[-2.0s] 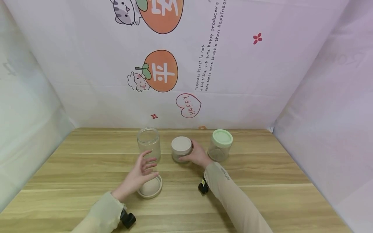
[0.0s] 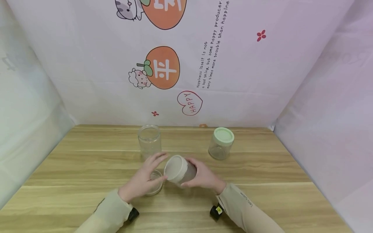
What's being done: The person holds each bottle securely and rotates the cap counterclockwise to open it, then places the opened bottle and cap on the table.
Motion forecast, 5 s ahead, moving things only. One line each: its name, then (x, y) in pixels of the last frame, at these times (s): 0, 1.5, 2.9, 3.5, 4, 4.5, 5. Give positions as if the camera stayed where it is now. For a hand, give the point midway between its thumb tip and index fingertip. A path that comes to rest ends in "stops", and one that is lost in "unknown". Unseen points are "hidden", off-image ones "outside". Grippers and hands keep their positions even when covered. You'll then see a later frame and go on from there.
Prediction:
beige screw lid: (175, 168) (168, 168) (171, 177) (171, 175) (170, 173) (171, 172) (171, 177)
left hand: (172, 166) (175, 170) (176, 182) (177, 173) (177, 167) (173, 163) (177, 185)
right hand: (184, 171) (175, 172) (180, 178) stops

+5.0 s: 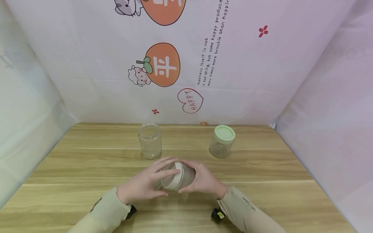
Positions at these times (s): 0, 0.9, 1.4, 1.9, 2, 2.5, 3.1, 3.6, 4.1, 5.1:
short clear jar: (187, 175) (187, 176) (186, 176) (186, 176) (186, 175) (187, 172) (185, 168) (193, 161) (216, 160) (221, 159)
beige screw lid: (172, 176) (172, 177) (172, 177) (172, 177) (171, 175) (172, 172) (170, 167) (174, 171) (192, 175) (192, 177)
left hand: (177, 184) (178, 181) (178, 182) (179, 179) (179, 177) (179, 171) (174, 160) (179, 166) (195, 172) (196, 175)
right hand: (181, 176) (181, 177) (181, 177) (182, 177) (183, 176) (183, 174) (184, 169) (196, 160) (219, 157) (226, 158)

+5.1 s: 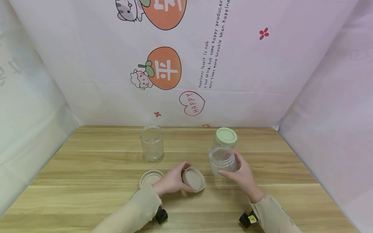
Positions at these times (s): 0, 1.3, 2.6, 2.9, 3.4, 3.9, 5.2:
short clear jar: (223, 162) (215, 161) (191, 154) (190, 153) (189, 152) stops
left hand: (198, 178) (192, 177) (169, 169) (170, 169) (169, 169) (170, 169) (176, 169)
right hand: (227, 160) (220, 159) (196, 151) (195, 150) (194, 149) (194, 148) (218, 157)

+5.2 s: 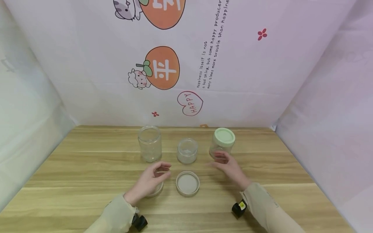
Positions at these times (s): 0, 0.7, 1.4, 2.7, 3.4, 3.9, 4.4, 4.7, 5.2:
medium clear jar: (221, 148) (221, 148) (221, 150) (214, 158) (206, 171) (201, 181) (196, 183) (194, 181) (190, 179)
light green screw lid: (224, 136) (224, 136) (224, 136) (213, 142) (201, 159) (191, 169) (185, 174) (181, 177) (175, 173)
left hand: (175, 170) (176, 169) (178, 169) (189, 164) (187, 162) (191, 166) (193, 173) (194, 177) (189, 173)
right hand: (216, 157) (232, 151) (226, 143) (219, 151) (207, 166) (199, 175) (194, 179) (190, 179) (185, 177)

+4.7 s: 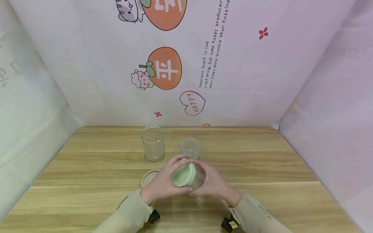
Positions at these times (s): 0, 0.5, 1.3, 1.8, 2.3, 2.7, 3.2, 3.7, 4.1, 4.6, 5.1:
medium clear jar: (196, 179) (193, 177) (190, 175) (190, 174) (195, 182) (196, 184) (195, 184) (196, 183) (194, 181) (191, 177) (193, 181)
light green screw lid: (184, 175) (178, 171) (175, 167) (176, 167) (180, 179) (181, 184) (179, 183) (180, 182) (178, 178) (176, 173) (178, 181)
left hand: (197, 175) (192, 171) (188, 166) (189, 163) (190, 187) (187, 189) (187, 188) (188, 187) (188, 180) (183, 169) (188, 192)
right hand: (193, 177) (188, 176) (185, 174) (186, 173) (192, 182) (192, 185) (192, 184) (193, 183) (192, 181) (191, 176) (191, 181)

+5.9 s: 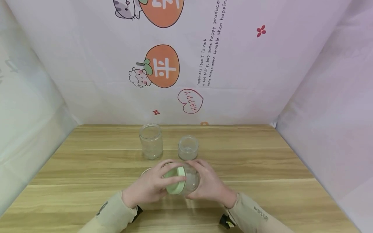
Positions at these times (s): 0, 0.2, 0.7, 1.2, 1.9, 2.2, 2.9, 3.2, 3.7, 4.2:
medium clear jar: (190, 179) (191, 179) (192, 178) (193, 178) (196, 175) (199, 177) (198, 179) (198, 178) (198, 176) (200, 175)
light green screw lid: (175, 179) (176, 179) (177, 178) (178, 177) (182, 174) (184, 177) (183, 177) (183, 177) stops
left hand: (180, 182) (183, 184) (186, 182) (189, 179) (193, 182) (189, 182) (193, 181) (194, 178) (194, 173) (196, 190)
right hand: (188, 180) (189, 179) (191, 179) (191, 179) (196, 176) stops

